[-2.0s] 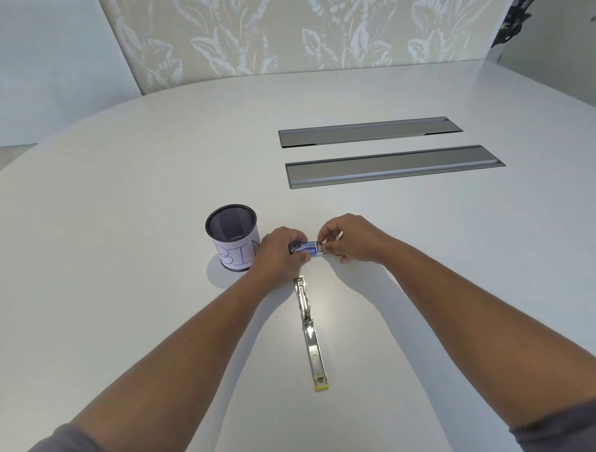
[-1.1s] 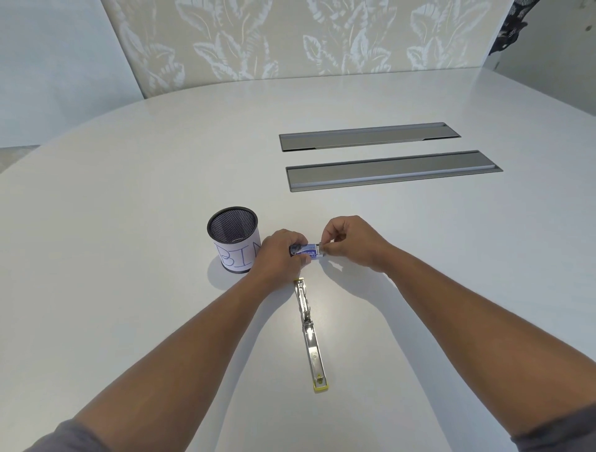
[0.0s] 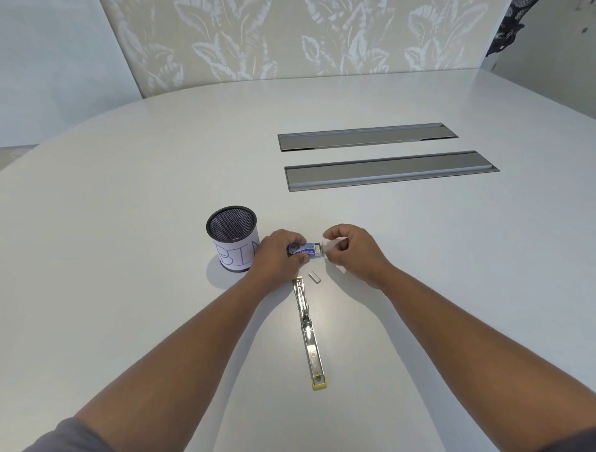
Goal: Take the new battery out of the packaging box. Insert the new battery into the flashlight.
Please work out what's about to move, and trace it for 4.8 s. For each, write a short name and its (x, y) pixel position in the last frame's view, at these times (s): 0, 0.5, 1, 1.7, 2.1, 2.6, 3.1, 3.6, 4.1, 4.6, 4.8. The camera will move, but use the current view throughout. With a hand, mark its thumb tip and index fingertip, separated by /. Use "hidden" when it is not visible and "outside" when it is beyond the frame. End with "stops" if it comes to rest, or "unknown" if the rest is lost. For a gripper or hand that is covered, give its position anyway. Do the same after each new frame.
silver strip of staples: (315, 278) (315, 278) (315, 278) (315, 278) (315, 278) (315, 278) (315, 278) (313, 275) (307, 278) (303, 278) (301, 280)
left hand: (305, 256)/(304, 242) (305, 256)/(304, 242) (306, 256)/(305, 243) (306, 255)/(305, 241) (308, 255)/(306, 240) (308, 254)/(306, 239) (303, 259)/(303, 238) (283, 286)/(300, 269) (291, 284)/(295, 275) (301, 282)/(301, 278) (297, 285)/(298, 280)
right hand: (332, 254)/(326, 241) (326, 255)/(318, 252) (323, 254)/(317, 252) (323, 252)/(322, 240) (322, 253)/(321, 246) (322, 252)/(320, 247) (327, 262)/(322, 258) (319, 280)/(317, 277) (311, 281)/(315, 277) (308, 287)/(310, 282) (310, 287)/(311, 283)

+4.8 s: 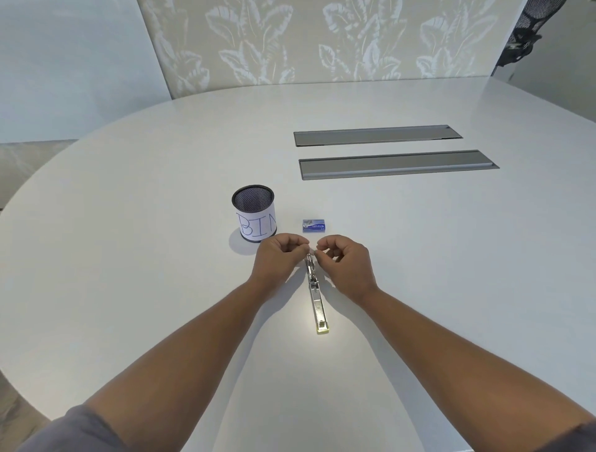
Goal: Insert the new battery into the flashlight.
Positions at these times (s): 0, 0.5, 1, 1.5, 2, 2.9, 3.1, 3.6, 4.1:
left hand: (307, 251)/(308, 247) (306, 258)/(308, 254) (308, 259)/(311, 255) (309, 262)/(315, 259) (313, 265)/(317, 258) (314, 266)/(311, 248) (312, 261)/(311, 249) (306, 255)/(311, 253) (304, 252)/(309, 254)
right hand: (318, 252)/(318, 249) (312, 272)/(313, 270) (314, 275)/(318, 268) (315, 275)/(320, 270) (315, 277)/(315, 265) (316, 276)/(317, 268) (316, 275)/(317, 268) (315, 275)/(317, 270) (313, 267)/(312, 269)

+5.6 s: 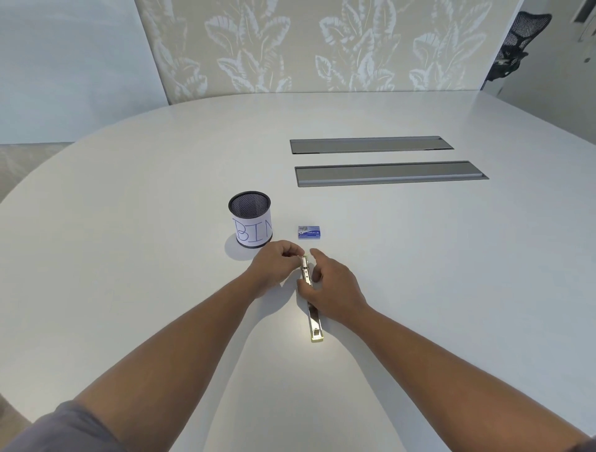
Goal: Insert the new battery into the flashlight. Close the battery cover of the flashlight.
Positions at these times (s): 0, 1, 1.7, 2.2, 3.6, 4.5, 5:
metal stapler with yellow tips: (310, 298) (313, 297) (315, 287) (313, 271) (306, 264) (311, 256) (305, 265)
left hand: (301, 260)/(304, 256) (306, 264)/(303, 257) (304, 251)/(294, 245) (308, 261)/(304, 253) (295, 253)/(287, 245) (291, 249)/(303, 246) (296, 240)/(293, 257)
right hand: (300, 278)/(309, 252) (302, 278)/(312, 242) (306, 276)/(316, 241) (308, 271)/(313, 239) (321, 263)/(325, 251) (298, 261)/(312, 224) (294, 268)/(294, 253)

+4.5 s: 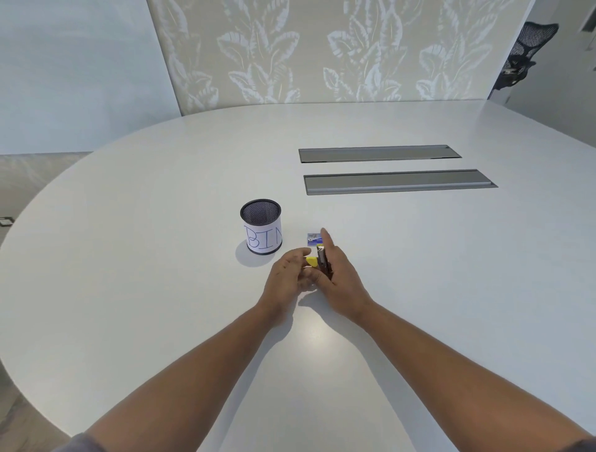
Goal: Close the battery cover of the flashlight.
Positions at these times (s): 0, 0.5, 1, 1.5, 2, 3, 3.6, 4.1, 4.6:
metal stapler with yellow tips: (320, 263) (314, 272) (313, 275) (311, 278) (311, 279) (319, 273) stops
left hand: (301, 256)/(313, 253) (306, 246)/(302, 264) (302, 254)/(302, 268) (304, 256)/(297, 268) (304, 257)/(297, 269) (306, 287)/(309, 252) (302, 282)/(308, 273) (302, 282)/(299, 257) (301, 284)/(301, 260)
right hand: (308, 268)/(322, 231) (303, 275)/(304, 260) (309, 273)/(318, 277) (309, 275)/(314, 277) (311, 275)/(314, 278) (317, 280)/(312, 264) (323, 277)/(316, 260) (338, 275)/(326, 269) (337, 277)/(329, 276)

